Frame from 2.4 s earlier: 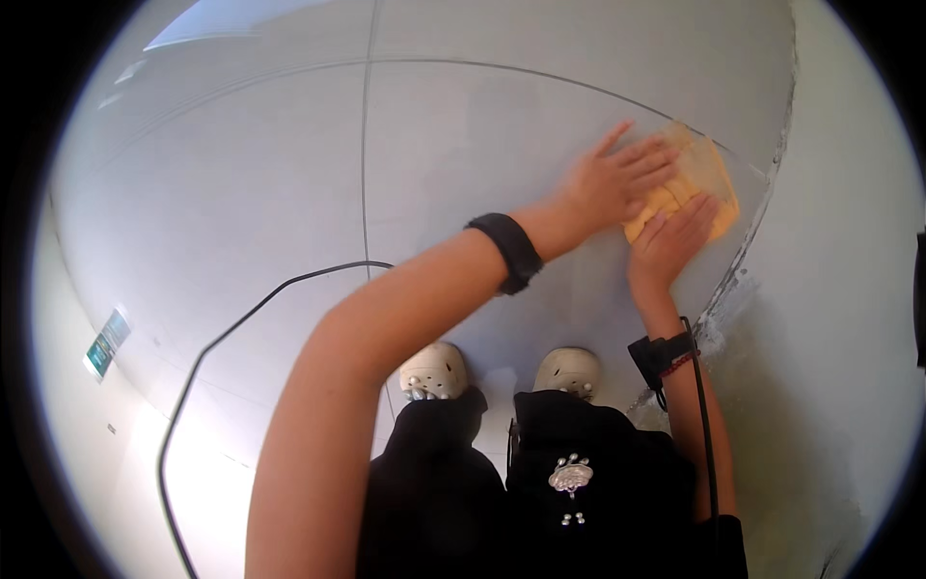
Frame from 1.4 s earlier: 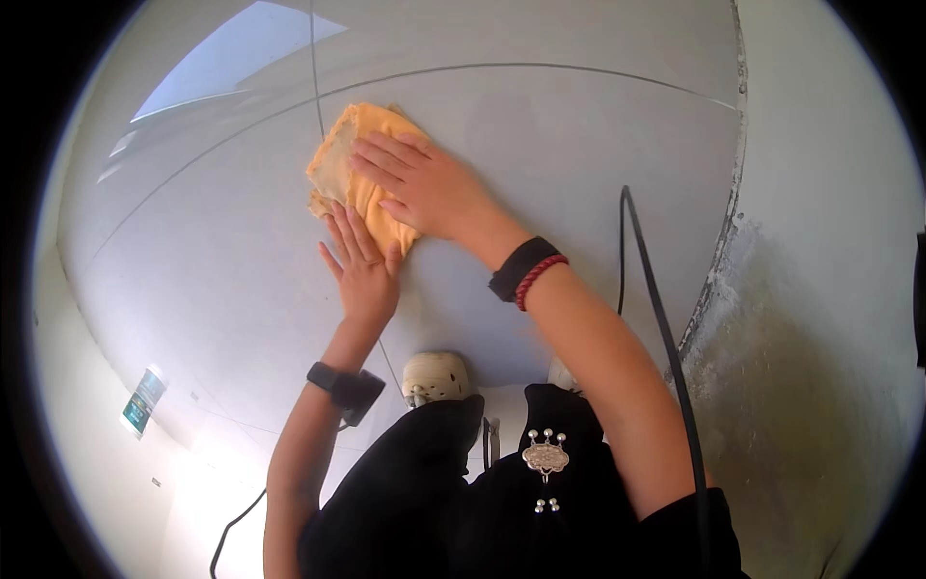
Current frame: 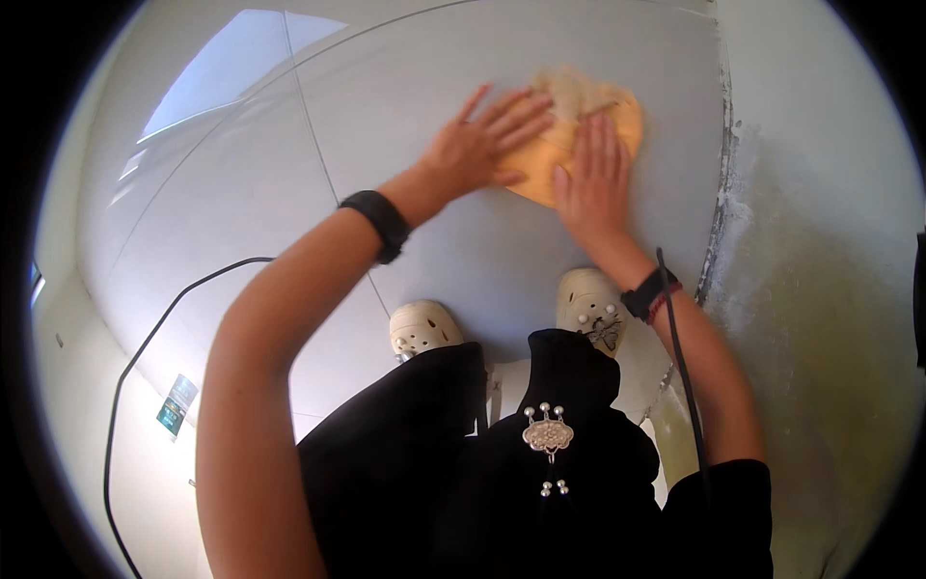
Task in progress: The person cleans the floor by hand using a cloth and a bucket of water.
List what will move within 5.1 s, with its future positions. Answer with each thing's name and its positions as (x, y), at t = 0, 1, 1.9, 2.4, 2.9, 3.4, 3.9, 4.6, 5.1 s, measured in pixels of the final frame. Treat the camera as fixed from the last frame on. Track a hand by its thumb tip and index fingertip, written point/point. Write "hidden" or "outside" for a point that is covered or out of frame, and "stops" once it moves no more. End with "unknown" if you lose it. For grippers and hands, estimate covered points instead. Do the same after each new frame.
orange cleaning cloth: (572, 138) (541, 196) (647, 227) (609, 196) (571, 170) (564, 162) (533, 181) (541, 181) (539, 186)
left hand: (521, 178)/(549, 115) (473, 242)/(521, 210) (572, 238)/(620, 229) (527, 209)/(582, 195) (492, 195)/(538, 173) (519, 222)/(562, 171) (480, 229)/(490, 199) (488, 131)/(488, 123) (480, 159)/(481, 144)
right hand: (558, 166)/(583, 120) (563, 224)/(543, 178) (647, 269)/(667, 228) (622, 238)/(633, 189) (593, 211)/(596, 158) (594, 196)/(578, 153) (573, 197)/(560, 174) (614, 127)/(619, 116) (576, 145)/(583, 132)

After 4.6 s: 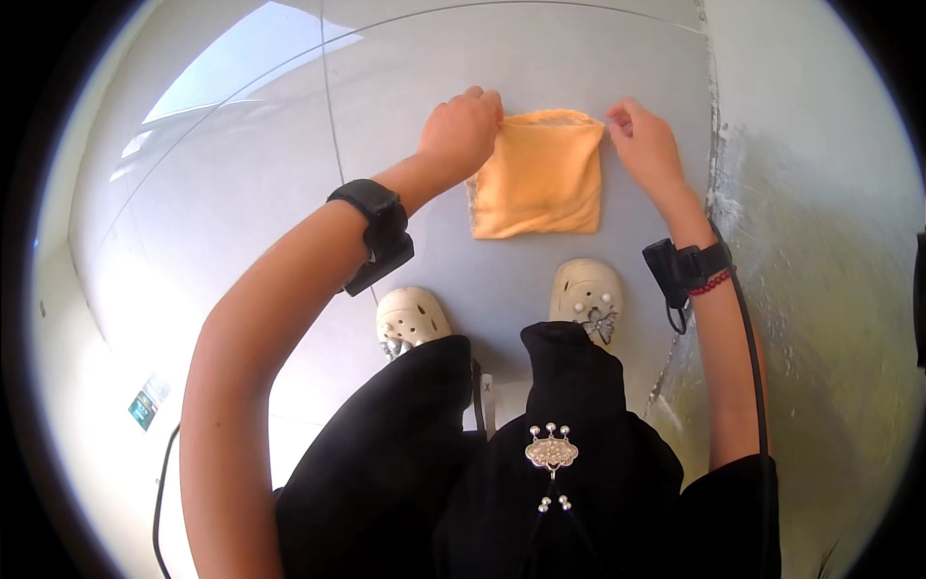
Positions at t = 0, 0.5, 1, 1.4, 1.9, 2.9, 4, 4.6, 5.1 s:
orange cleaning cloth: (537, 175) (534, 180) (525, 166) (517, 164) (501, 209) (507, 214) (503, 324) (520, 355) (523, 352)
left hand: (490, 125)/(491, 117) (481, 150)/(483, 137) (454, 135)/(467, 116) (512, 218)/(479, 222) (515, 252)/(463, 273) (517, 251)/(469, 268) (526, 355)/(494, 369) (534, 378)/(515, 378) (535, 378)/(514, 375)
right hand: (607, 129)/(612, 120) (571, 142)/(578, 133) (580, 129)/(579, 113) (554, 197)/(546, 210) (530, 249)/(531, 262) (537, 237)/(540, 253) (528, 345)/(534, 360) (545, 374)/(548, 389) (547, 373)/(548, 384)

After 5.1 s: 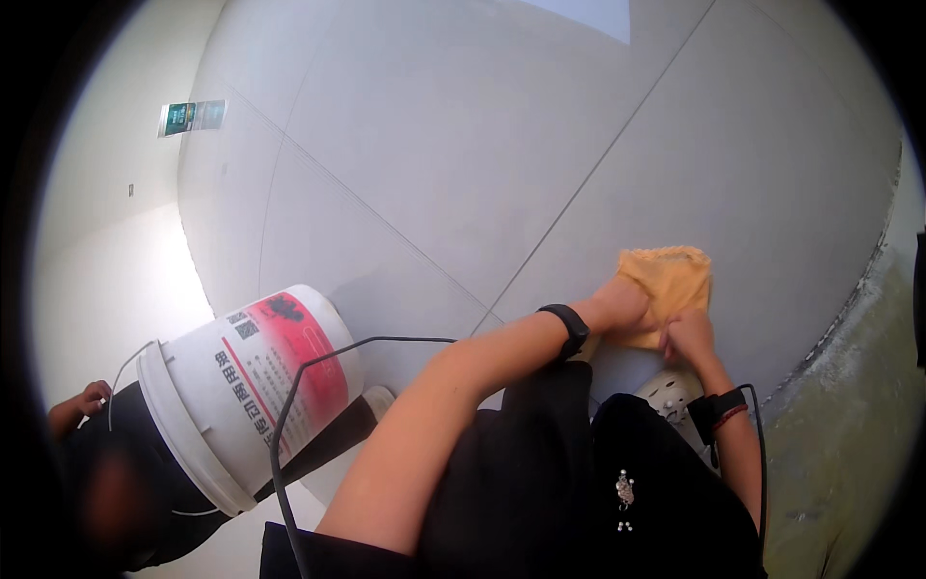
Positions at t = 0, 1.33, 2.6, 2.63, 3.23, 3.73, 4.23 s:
orange cleaning cloth: (664, 294) (654, 287) (744, 177) (759, 181) (798, 311) (751, 258) (662, 218)
left hand: (656, 327)/(627, 315) (646, 328)/(613, 315) (727, 187)/(711, 181) (741, 189)/(725, 182) (765, 301)/(764, 295) (705, 252)/(704, 251) (622, 243)/(610, 246)
right hand: (669, 332)/(662, 344) (663, 326)/(655, 340) (740, 205)/(728, 213) (753, 204)/(741, 212) (778, 326)/(766, 327) (733, 278)/(718, 285) (662, 253)/(651, 270)

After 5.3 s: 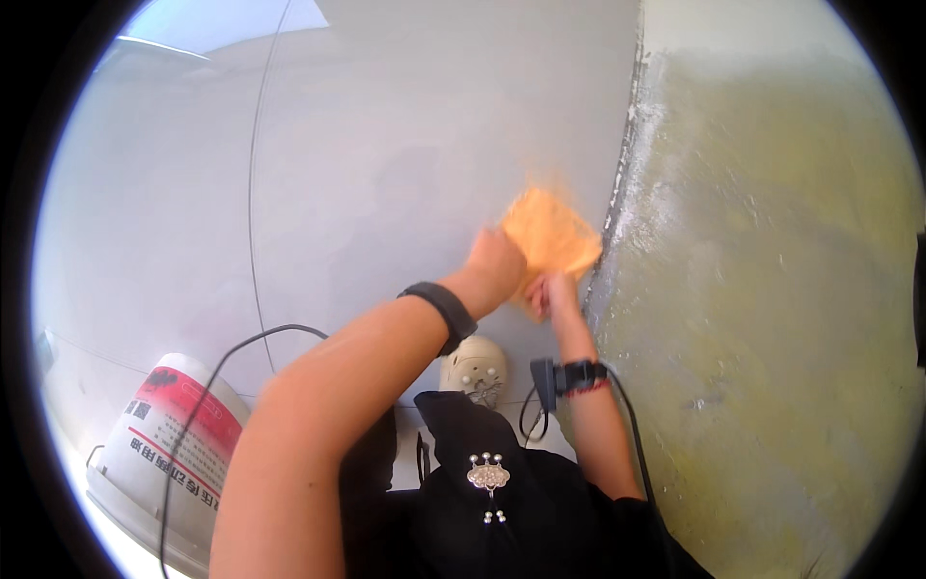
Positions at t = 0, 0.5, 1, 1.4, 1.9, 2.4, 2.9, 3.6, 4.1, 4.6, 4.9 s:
orange cleaning cloth: (550, 243) (536, 309) (464, 267) (328, 271) (324, 273) (324, 272) (342, 267) (418, 225) (439, 223) (500, 287) (502, 359)
left hand: (502, 277)/(500, 271) (491, 329)/(486, 324) (426, 304)/(418, 303) (311, 332)/(308, 334) (323, 327)/(314, 332) (321, 330)/(315, 341) (351, 318)/(341, 328) (435, 280)/(420, 284) (450, 264)/(431, 274) (495, 318)/(478, 315) (485, 398)/(483, 400)
right hand: (541, 278)/(526, 293) (525, 340)/(508, 350) (473, 302)/(461, 320) (349, 303)/(349, 324) (349, 304)/(347, 326) (348, 306)/(347, 327) (378, 293)/(377, 313) (458, 246)/(450, 264) (473, 227)/(468, 243) (514, 294)/(505, 307) (509, 384)/(498, 389)

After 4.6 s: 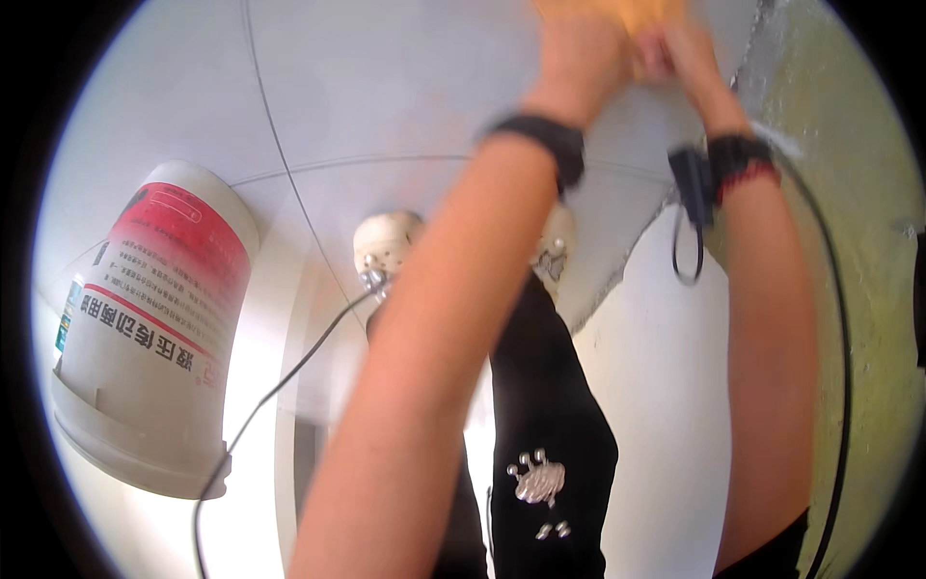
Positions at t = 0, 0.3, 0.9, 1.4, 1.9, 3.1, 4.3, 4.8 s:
orange cleaning cloth: (622, 17) (615, 123) (334, 140) (474, 234) (354, 439) hidden (173, 107) (222, 83)
left hand: (617, 51)/(588, 49) (590, 174)/(585, 177) (342, 192)/(337, 202) (528, 327)/(505, 324) (400, 513)/(386, 495) unknown
right hand: (639, 32)/(627, 46) (621, 162)/(604, 167) (331, 165)/(353, 169) (493, 278)/(535, 266) (411, 482)/(449, 482) unknown

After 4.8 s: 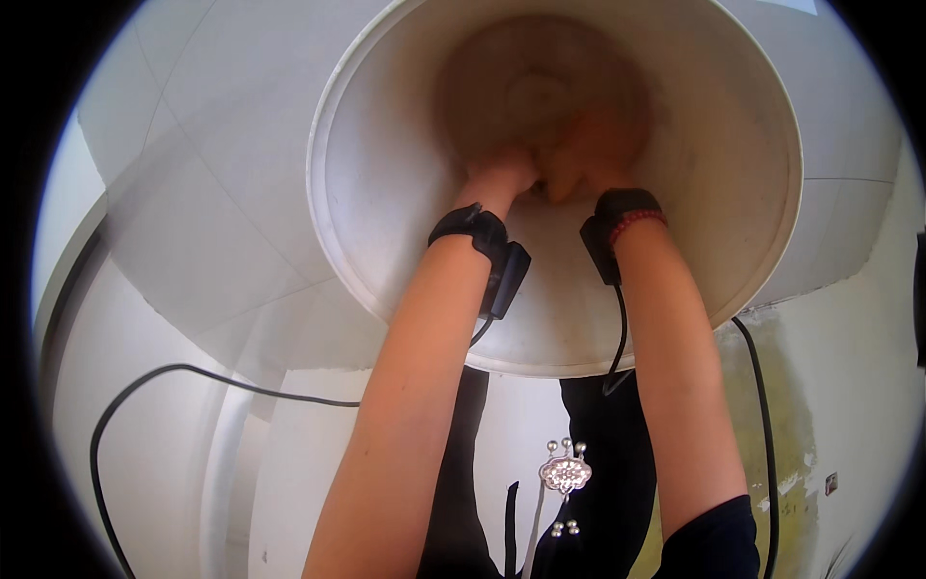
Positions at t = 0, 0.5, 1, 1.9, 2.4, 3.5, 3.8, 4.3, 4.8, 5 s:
orange cleaning cloth: (564, 166) (558, 141) (525, 138) (527, 88) (555, 130) (589, 131) (576, 84) (576, 109) (544, 149) (577, 154)
left hand: (537, 169)/(522, 157) (503, 145)/(481, 130) (473, 88)/(502, 87) (470, 59)/(478, 58) (552, 127)/(532, 114) (550, 98)/(565, 101) (544, 77)/(566, 81) (539, 88)/(538, 94) (505, 134)/(488, 134) (526, 126)/(512, 135)
right hand: (555, 137)/(570, 125) (562, 140)/(564, 132) (544, 137)/(531, 150) (568, 91)/(572, 66) (566, 129)/(577, 127) (610, 113)/(590, 117) (559, 82)/(580, 87) (593, 90)/(599, 91) (558, 150)/(561, 144) (576, 154)/(572, 143)

